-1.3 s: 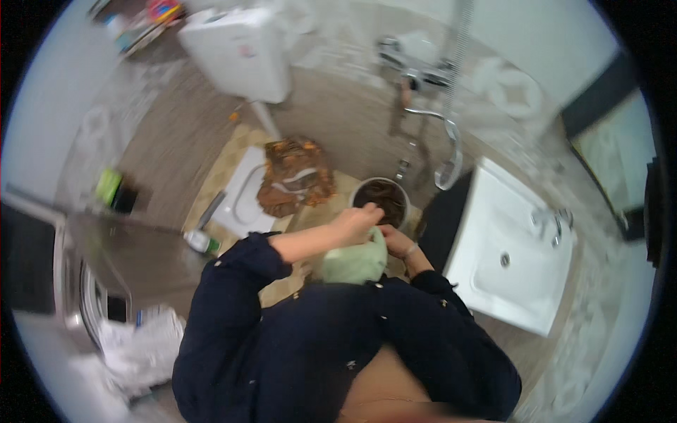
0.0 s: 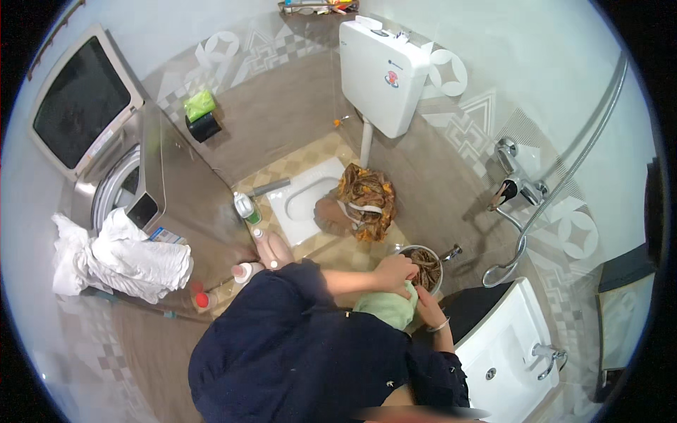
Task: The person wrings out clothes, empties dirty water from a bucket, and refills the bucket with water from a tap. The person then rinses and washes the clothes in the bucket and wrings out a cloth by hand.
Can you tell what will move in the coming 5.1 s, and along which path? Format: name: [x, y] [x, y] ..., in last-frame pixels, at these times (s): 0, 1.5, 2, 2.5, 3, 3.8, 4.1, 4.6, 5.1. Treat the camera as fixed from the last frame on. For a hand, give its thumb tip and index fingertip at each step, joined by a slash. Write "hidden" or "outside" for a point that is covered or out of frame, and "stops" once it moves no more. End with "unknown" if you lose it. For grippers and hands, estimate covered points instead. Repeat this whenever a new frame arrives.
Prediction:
light green cloth: [387, 308] [390, 298] [420, 283] [409, 291] [390, 300] [387, 310] [387, 312] [393, 319] [392, 317]
left hand: [407, 296]/[408, 280] [413, 274]/[412, 286] [452, 235]/[444, 249] [426, 250]/[426, 261] [405, 277]/[397, 279] [398, 291]/[399, 286] [399, 290]/[399, 282] [403, 294]/[398, 291] [389, 294]/[387, 293]
right hand: [412, 299]/[410, 291] [415, 300]/[414, 294] [458, 274]/[455, 272] [439, 278]/[438, 275] [413, 285]/[416, 281] [422, 286]/[417, 282] [421, 285]/[417, 284] [417, 288]/[414, 290] [412, 288]/[410, 289]

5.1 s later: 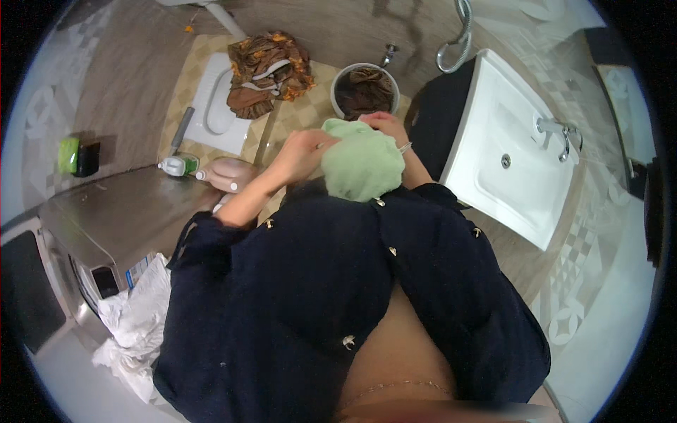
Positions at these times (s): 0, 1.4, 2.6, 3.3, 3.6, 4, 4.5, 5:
light green cloth: [362, 162] [380, 160] [368, 166] [369, 164] [372, 160] [373, 159] [364, 155] [359, 156]
left hand: [337, 143]/[336, 143] [366, 134]/[362, 135] [351, 136]/[348, 133] [370, 109]/[372, 120] [346, 112]/[350, 128] [349, 130]/[348, 144] [348, 121]/[348, 129] [348, 109]/[351, 125]
right hand: [363, 117]/[363, 119] [336, 90]/[350, 100] [340, 113]/[353, 110] [345, 108]/[348, 109] [351, 89]/[364, 94] [352, 89]/[364, 95] [348, 72]/[355, 82] [360, 119]/[356, 112]

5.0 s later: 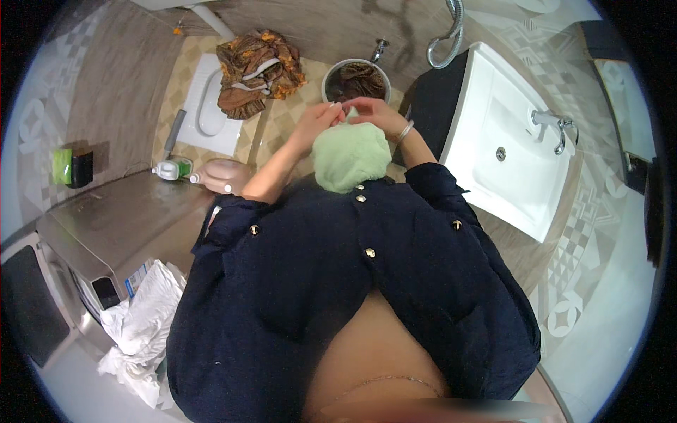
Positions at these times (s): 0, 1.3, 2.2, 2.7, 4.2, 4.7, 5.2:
left hand: [338, 107]/[341, 123] [349, 125]/[356, 107] [353, 128]/[343, 94] [347, 126]/[341, 115] [340, 123]/[331, 120] [339, 122]/[334, 123] [340, 127]/[331, 116]
right hand: [350, 116]/[346, 109] [342, 116]/[341, 110] [341, 120]/[341, 116] [340, 115]/[343, 117] [352, 114]/[353, 118] [350, 134]/[352, 128] [350, 129]/[345, 121]

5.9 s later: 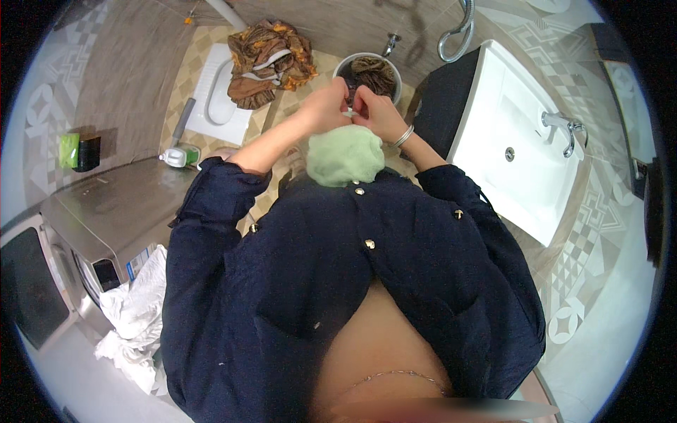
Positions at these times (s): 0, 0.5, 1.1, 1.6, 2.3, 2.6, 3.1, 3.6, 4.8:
left hand: [352, 119]/[342, 96] [359, 115]/[359, 97] [359, 115]/[360, 95] [368, 110]/[372, 99] [367, 108]/[372, 96] [367, 110]/[373, 98] [359, 121]/[345, 108] [361, 115]/[362, 121] [353, 124]/[344, 119]

